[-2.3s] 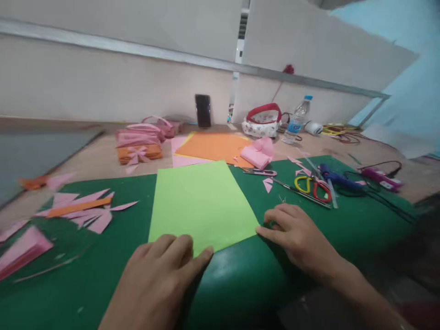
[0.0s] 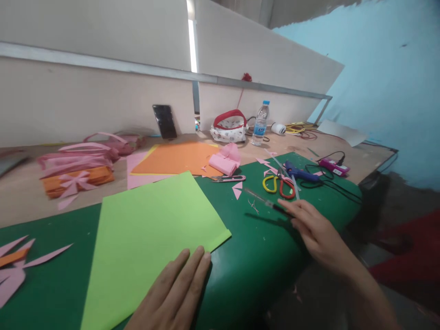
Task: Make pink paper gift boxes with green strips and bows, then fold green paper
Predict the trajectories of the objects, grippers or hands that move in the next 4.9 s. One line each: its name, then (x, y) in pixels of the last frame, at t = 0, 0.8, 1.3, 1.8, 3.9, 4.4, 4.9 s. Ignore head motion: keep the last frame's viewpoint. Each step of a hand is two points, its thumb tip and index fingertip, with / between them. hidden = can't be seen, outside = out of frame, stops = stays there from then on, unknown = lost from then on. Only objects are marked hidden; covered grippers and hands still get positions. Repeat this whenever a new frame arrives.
slim metal craft knife: (272, 204) (250, 232) (245, 233) (243, 238) (208, 265) (179, 287) (171, 292)
right hand: (294, 220)/(277, 205) (267, 227)/(250, 226) (261, 231)/(247, 234) (261, 234)/(247, 237) (236, 256)/(216, 259) (207, 280)/(201, 278) (202, 285)/(194, 282)

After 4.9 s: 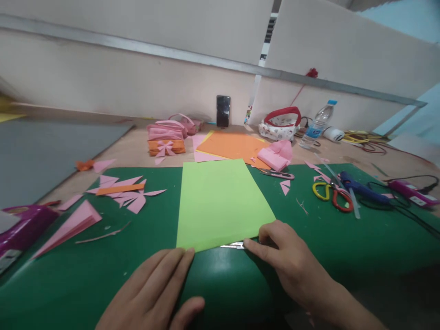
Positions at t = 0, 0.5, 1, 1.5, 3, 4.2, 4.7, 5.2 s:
folded green paper strip: hidden (227, 241) (221, 236) (221, 240) (232, 247) (201, 180) (240, 228) (183, 162)
slim metal craft knife: (238, 245) (217, 252) (202, 254) (198, 258) (316, 208) stops
blue hot glue gun: (363, 191) (363, 191) (363, 191) (363, 191) (363, 191) (347, 184) (390, 153) (374, 138)
right hand: (258, 251)/(249, 246) (235, 259)/(222, 251) (221, 261)/(207, 257) (216, 267)/(203, 258) (271, 231)/(261, 225) (344, 184)/(346, 179) (391, 158)/(380, 157) (357, 140)/(353, 134)

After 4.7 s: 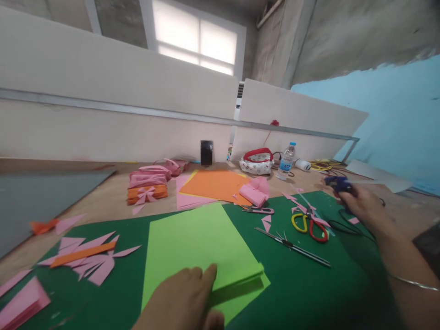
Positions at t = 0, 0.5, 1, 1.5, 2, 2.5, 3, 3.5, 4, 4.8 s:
light green paper sheet: (198, 255) (198, 255) (204, 231) (188, 216) (178, 221) stops
folded green paper strip: (223, 284) (164, 210) (169, 179) (198, 214) (197, 261) (198, 266) (198, 267) (202, 267) (202, 270) (188, 284)
blue hot glue gun: (340, 185) (321, 177) (316, 182) (304, 192) (257, 218) (251, 241) (250, 243) (249, 240) (252, 250) (241, 231)
left hand: (206, 299)/(215, 266) (166, 221)/(162, 217) (176, 192)/(172, 196) (206, 218)/(194, 227) (184, 261)/(181, 269) (188, 269)/(177, 285) (191, 276)/(178, 293) (199, 273)/(181, 299) (194, 276)/(183, 300) (173, 305)/(166, 317)
right hand: (341, 189)/(335, 188) (312, 177)/(308, 173) (303, 181)/(300, 179) (289, 195)/(283, 190) (254, 236)/(248, 223) (240, 258)/(252, 253) (241, 263)/(256, 252) (243, 259)/(257, 247) (241, 268)/(257, 259) (235, 256)/(226, 244)

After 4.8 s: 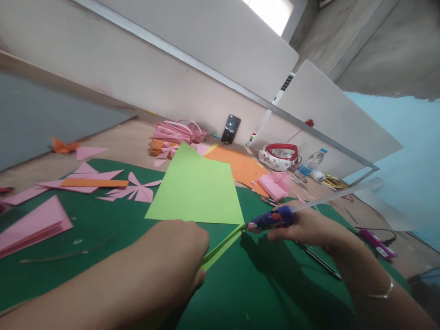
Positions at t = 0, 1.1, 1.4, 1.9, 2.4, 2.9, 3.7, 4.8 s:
folded green paper strip: (216, 252) (192, 268) (185, 273) (172, 283) (160, 290) (143, 305) hidden (152, 299)
blue hot glue gun: (272, 219) (267, 217) (244, 228) (242, 233) (209, 253) (197, 258) (161, 288) (215, 254)
left hand: (202, 267)/(192, 276) (162, 286)/(152, 287) (159, 285)/(154, 284) (140, 289)/(144, 292) (141, 290)/(139, 302) (130, 293)/(136, 303) (126, 300)/(129, 314) (132, 298)/(138, 310)
right hand: (268, 241)/(254, 227) (263, 241)/(252, 227) (243, 263)/(222, 245) (241, 268)/(221, 250) (209, 304)/(192, 275) (193, 320)/(176, 286) outside/(165, 311) (214, 312)/(189, 282)

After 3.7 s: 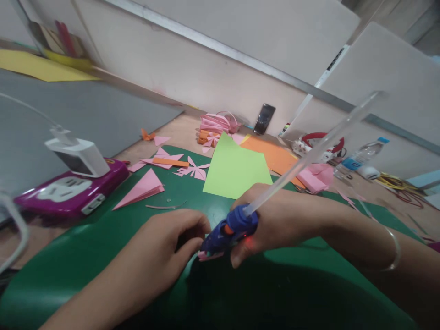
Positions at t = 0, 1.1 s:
blue hot glue gun: (230, 232) (267, 218)
right hand: (235, 272)/(234, 248) (271, 255)/(247, 234)

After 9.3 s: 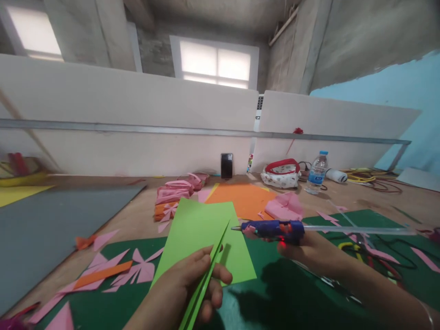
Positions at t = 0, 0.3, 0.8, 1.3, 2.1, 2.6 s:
folded green paper strip: (205, 279) (208, 281) (212, 280) (215, 280) (219, 280) (215, 281)
blue hot glue gun: (275, 230) (270, 241) (269, 237) (268, 240) (261, 272) (271, 261)
right hand: (274, 250)/(254, 236) (271, 262)/(258, 252) (269, 257)/(253, 241) (269, 261)/(252, 242) (267, 306)/(251, 286) (276, 296)/(262, 290)

